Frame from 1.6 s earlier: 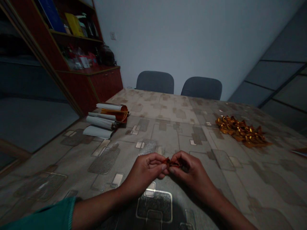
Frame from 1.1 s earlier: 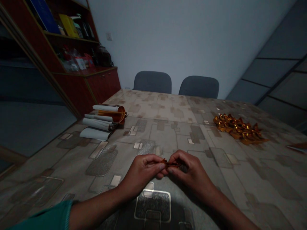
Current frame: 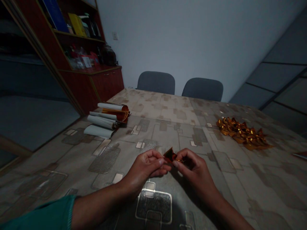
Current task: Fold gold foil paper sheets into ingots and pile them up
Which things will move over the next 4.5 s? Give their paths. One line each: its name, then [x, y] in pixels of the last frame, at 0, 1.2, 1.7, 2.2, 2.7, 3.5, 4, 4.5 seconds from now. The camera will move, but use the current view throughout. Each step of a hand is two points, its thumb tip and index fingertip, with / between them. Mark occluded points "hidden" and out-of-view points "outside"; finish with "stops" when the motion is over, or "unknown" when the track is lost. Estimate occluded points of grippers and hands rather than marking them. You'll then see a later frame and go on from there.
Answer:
folded gold foil ingot: [170, 155] [169, 156] [169, 159] [172, 177] [172, 187] [171, 184] [171, 178] [172, 175]
left hand: [168, 159]/[162, 159] [168, 159]/[163, 160] [169, 162]/[165, 162] [168, 171]/[169, 173] [169, 181]/[166, 180] [169, 178]/[165, 178] [169, 171]/[167, 173] [170, 173]/[172, 173]
right hand: [175, 161]/[177, 165] [172, 163]/[174, 167] [170, 166]/[173, 171] [175, 162]/[174, 173] [175, 172]/[175, 187] [172, 175]/[169, 187] [174, 169]/[166, 180] [174, 166]/[170, 175]

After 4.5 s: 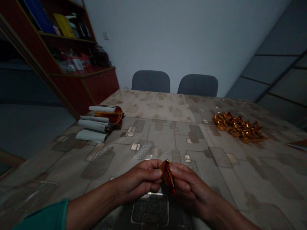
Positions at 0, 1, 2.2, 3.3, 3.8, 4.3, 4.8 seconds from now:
left hand: [165, 174]/[168, 173] [163, 168]/[161, 162] [167, 166]/[159, 168] [167, 164]/[158, 168] [167, 165]/[159, 170] [168, 169]/[160, 168] [166, 166]/[161, 167]

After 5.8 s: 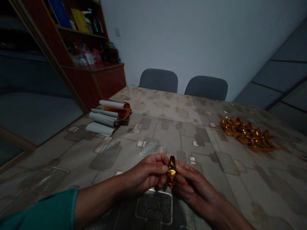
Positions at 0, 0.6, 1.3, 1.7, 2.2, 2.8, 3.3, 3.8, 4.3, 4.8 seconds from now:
folded gold foil ingot: [172, 172] [170, 174] [173, 170] [174, 181] [174, 179] [171, 173] [174, 183] [174, 170] [172, 165] [169, 169]
left hand: [170, 170]/[170, 166] [173, 170]/[167, 167] [169, 163]/[168, 163] [171, 176]/[174, 167] [172, 172]/[176, 166] [171, 170]/[172, 159] [169, 157]/[173, 164] [165, 159]/[169, 154] [169, 169]/[172, 150] [170, 169]/[174, 151]
right hand: [175, 167]/[176, 173] [172, 167]/[175, 175] [176, 165]/[180, 174] [176, 170]/[180, 180] [177, 169]/[184, 182] [175, 166]/[176, 174] [176, 172]/[182, 181] [178, 158]/[176, 165] [176, 164]/[167, 163] [173, 169]/[168, 166]

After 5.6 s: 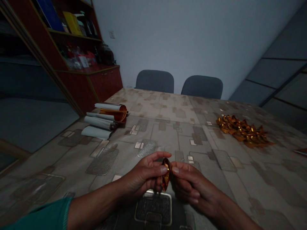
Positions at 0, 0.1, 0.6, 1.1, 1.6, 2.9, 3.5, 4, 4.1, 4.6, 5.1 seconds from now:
right hand: [172, 167]/[171, 176] [172, 166]/[169, 175] [172, 166]/[169, 173] [169, 168]/[166, 176] [172, 168]/[172, 176] [169, 172]/[165, 179] [167, 171]/[165, 178] [168, 167]/[165, 177] [168, 167]/[166, 178] [170, 165]/[168, 178] [168, 168]/[166, 175]

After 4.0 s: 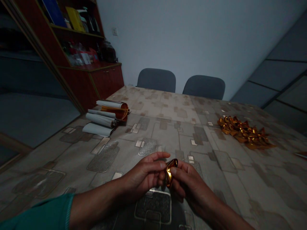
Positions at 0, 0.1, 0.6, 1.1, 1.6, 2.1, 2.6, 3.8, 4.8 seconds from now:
folded gold foil ingot: [170, 172] [171, 173] [172, 172] [172, 173] [171, 174] [169, 166] [169, 165] [169, 166] [181, 152]
left hand: [167, 165]/[169, 156] [167, 166]/[169, 157] [168, 166]/[169, 156] [167, 166]/[168, 157] [167, 165]/[168, 156] [164, 162]/[166, 154] [166, 162]/[167, 155] [166, 161]/[168, 155] [167, 160]/[163, 150]
right hand: [169, 166]/[165, 176] [169, 166]/[166, 177] [170, 164]/[168, 177] [169, 168]/[167, 174] [168, 169]/[167, 174] [173, 159]/[170, 168] [174, 158]/[169, 166] [174, 159]/[174, 166] [178, 154]/[175, 145]

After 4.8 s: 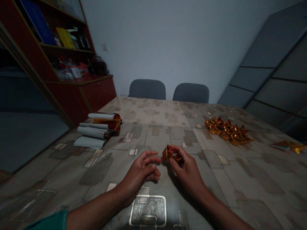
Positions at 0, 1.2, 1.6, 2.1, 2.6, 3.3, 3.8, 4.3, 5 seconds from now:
folded gold foil ingot: [169, 154] [222, 136] stops
gold foil paper sheet: hidden hidden hidden hidden hidden [96, 131] [96, 130] [98, 127] [121, 116]
left hand: [160, 165]/[156, 156] [159, 166]/[159, 161] [159, 167]/[159, 162] [153, 157]/[155, 160] [93, 127]/[101, 122] [89, 130]/[91, 130] [90, 128]/[94, 129] [88, 130]/[93, 131] [110, 135]/[114, 133]
right hand: [170, 158]/[166, 149] [220, 137]/[222, 130] [218, 138]/[222, 131] [171, 152]/[168, 154] [170, 154]/[166, 154] [170, 155]/[166, 155] [170, 155]/[166, 154] [171, 155]/[166, 155] [169, 149]/[167, 150]

